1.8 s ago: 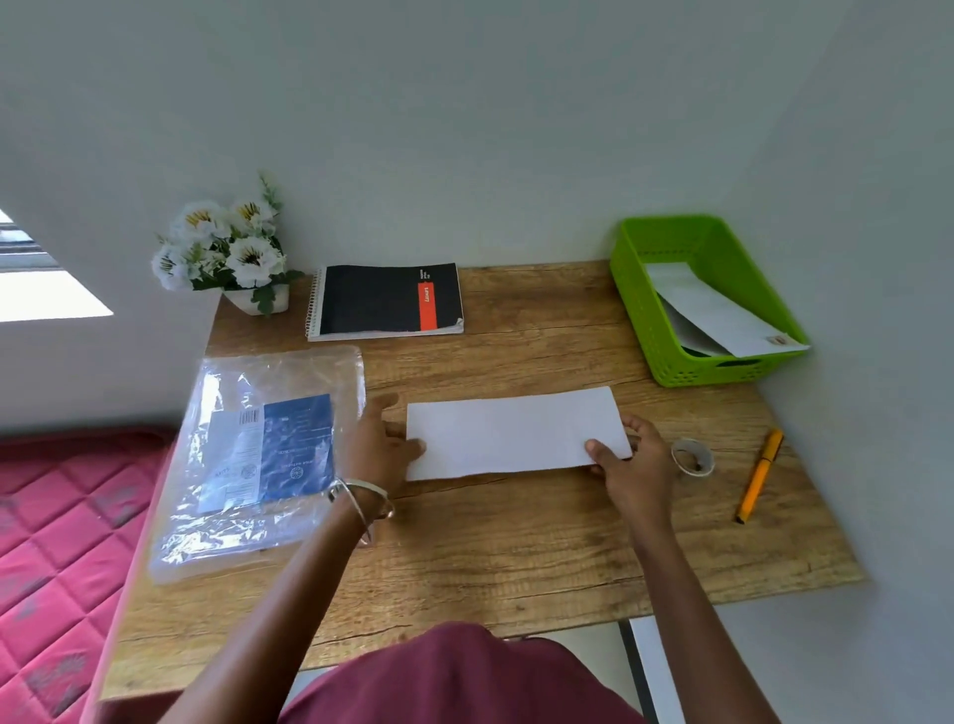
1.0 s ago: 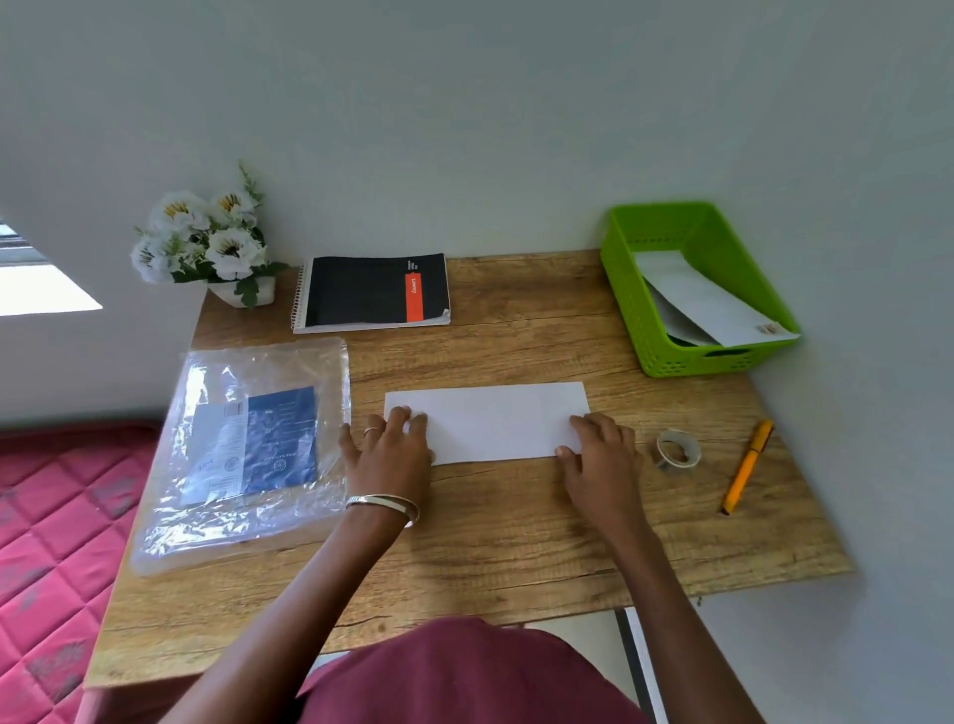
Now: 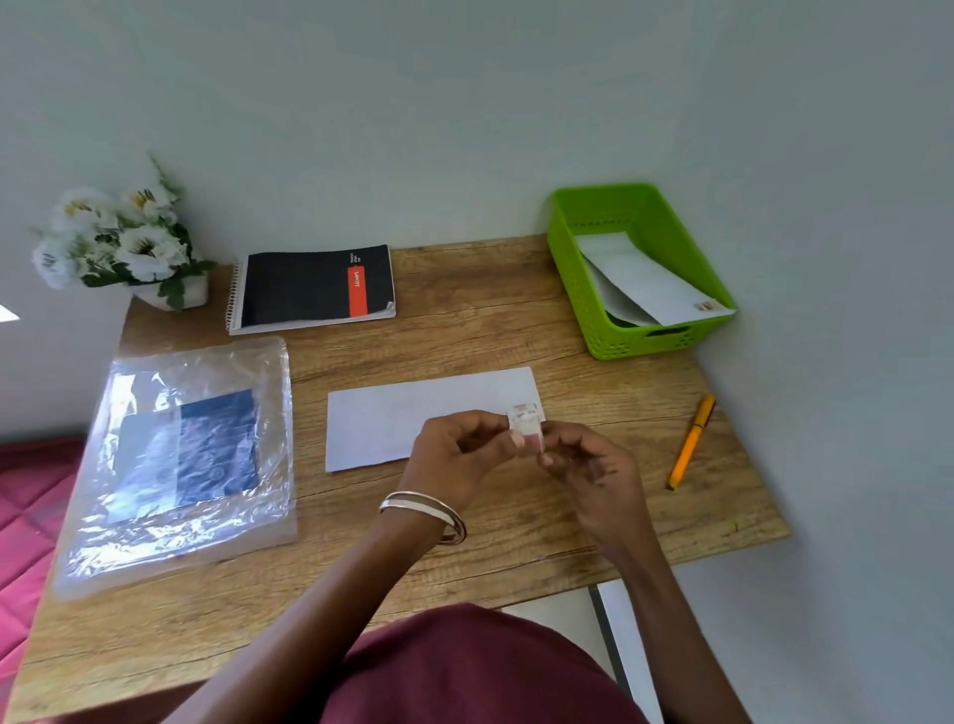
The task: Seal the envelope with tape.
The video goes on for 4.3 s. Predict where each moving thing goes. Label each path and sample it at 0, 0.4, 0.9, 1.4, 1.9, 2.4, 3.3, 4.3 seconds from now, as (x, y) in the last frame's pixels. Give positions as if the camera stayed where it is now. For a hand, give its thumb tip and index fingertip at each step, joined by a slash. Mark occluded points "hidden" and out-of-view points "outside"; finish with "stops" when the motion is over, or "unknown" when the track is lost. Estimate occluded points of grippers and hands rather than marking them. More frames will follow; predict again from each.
roll of patterned tape: (526, 427) (484, 423) (447, 428) (448, 442) (453, 444) (583, 419) (614, 419) (614, 419)
small stamp-patterned tape piece: hidden hidden hidden hidden (424, 450) (433, 438) (465, 442) (521, 393)
left hand: (521, 437)/(522, 429) (480, 453)/(478, 432) (433, 439)/(436, 418) (426, 441)/(427, 440) (412, 439)/(418, 447) (420, 432)/(429, 435) (453, 437)/(465, 442) (494, 395)/(496, 382)
right hand: (539, 457)/(536, 446) (486, 451)/(486, 419) (439, 451)/(446, 447) (428, 464)/(437, 449) (448, 464)/(456, 463) (583, 434)/(582, 435) (471, 443)/(470, 436) (524, 394)/(525, 380)

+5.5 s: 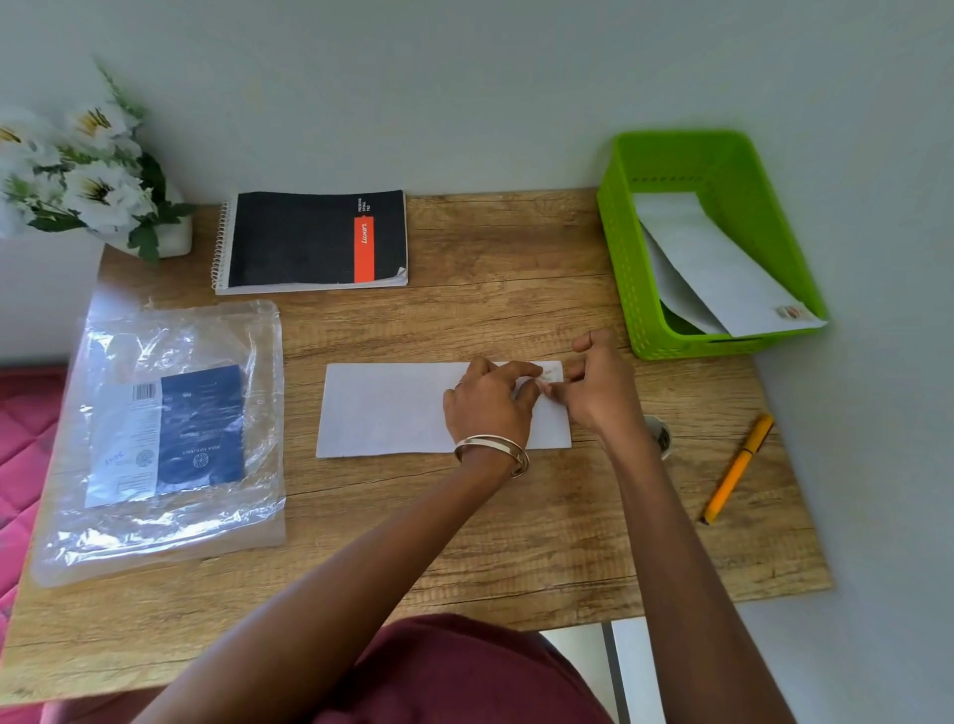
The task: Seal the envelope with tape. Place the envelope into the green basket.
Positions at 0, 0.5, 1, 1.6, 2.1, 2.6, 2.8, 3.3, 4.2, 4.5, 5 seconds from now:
white envelope: (441, 408) (441, 408) (441, 408) (441, 408) (443, 405) (455, 405) (452, 409) (441, 390) (743, 264) (763, 241) (749, 258)
small stamp-patterned tape piece: (549, 378) (549, 379) (547, 376) (548, 378) (553, 384) (553, 384) (553, 384) (567, 384) (868, 334) (853, 284) hidden
left hand: (539, 374)/(536, 363) (542, 374)/(536, 363) (536, 375)/(533, 357) (528, 387)/(525, 354) (477, 391)/(484, 370) (368, 423)/(313, 387) (364, 418)/(318, 395) (325, 391)/(315, 368) (581, 239)/(573, 231) (680, 268)/(669, 231) (680, 313)/(682, 258)
right hand: (537, 380)/(572, 347) (563, 369)/(557, 358) (566, 402)/(557, 373) (545, 411)/(542, 363) (562, 421)/(555, 374) (549, 424)/(573, 403) (541, 427)/(569, 404) (553, 405)/(554, 413) (869, 362)/(880, 345) (843, 299)/(859, 285) (808, 292)/(824, 292)

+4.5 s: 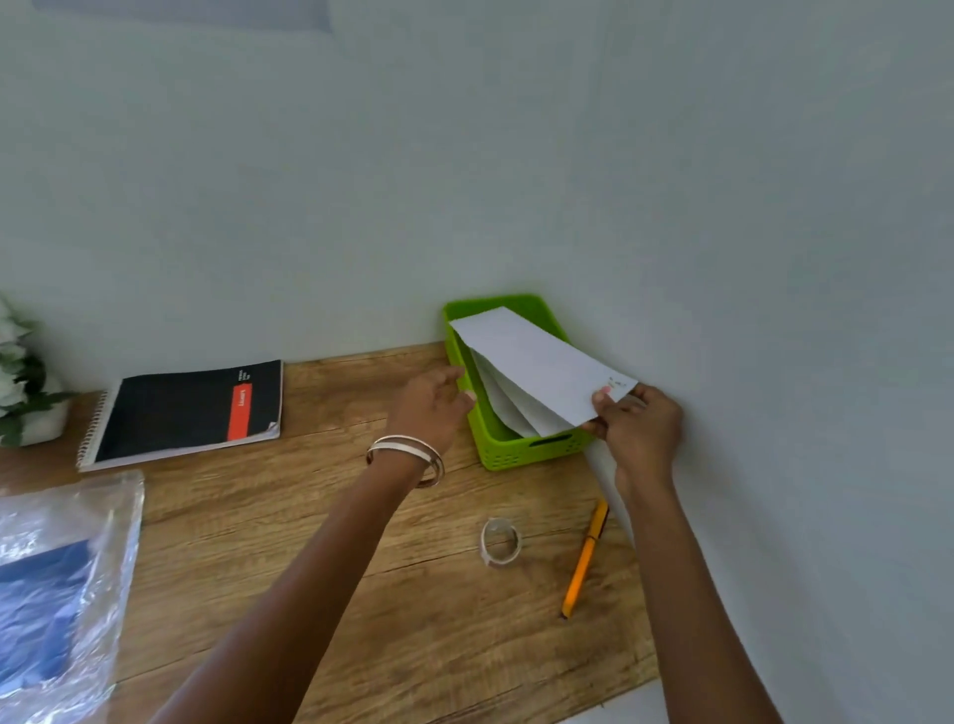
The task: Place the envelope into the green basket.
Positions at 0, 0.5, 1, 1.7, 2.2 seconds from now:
white envelope: (540, 363) (541, 377) (531, 383) stops
roll of patterned tape: (501, 542) (501, 542) (501, 542) (508, 539) (551, 515)
orange pen: (584, 558) (584, 558) (584, 558) (587, 539) (596, 530)
small stamp-patterned tape piece: (614, 385) hidden hidden (587, 410) (587, 410)
left hand: (473, 389)/(465, 364) (489, 423)/(485, 382) (467, 446)/(461, 412) (519, 559)/(503, 497) (564, 537)/(535, 481)
right hand: (595, 395)/(605, 384) (578, 394)/(592, 393) (587, 409)/(586, 416) (586, 557)/(589, 562) (598, 543)/(601, 547)

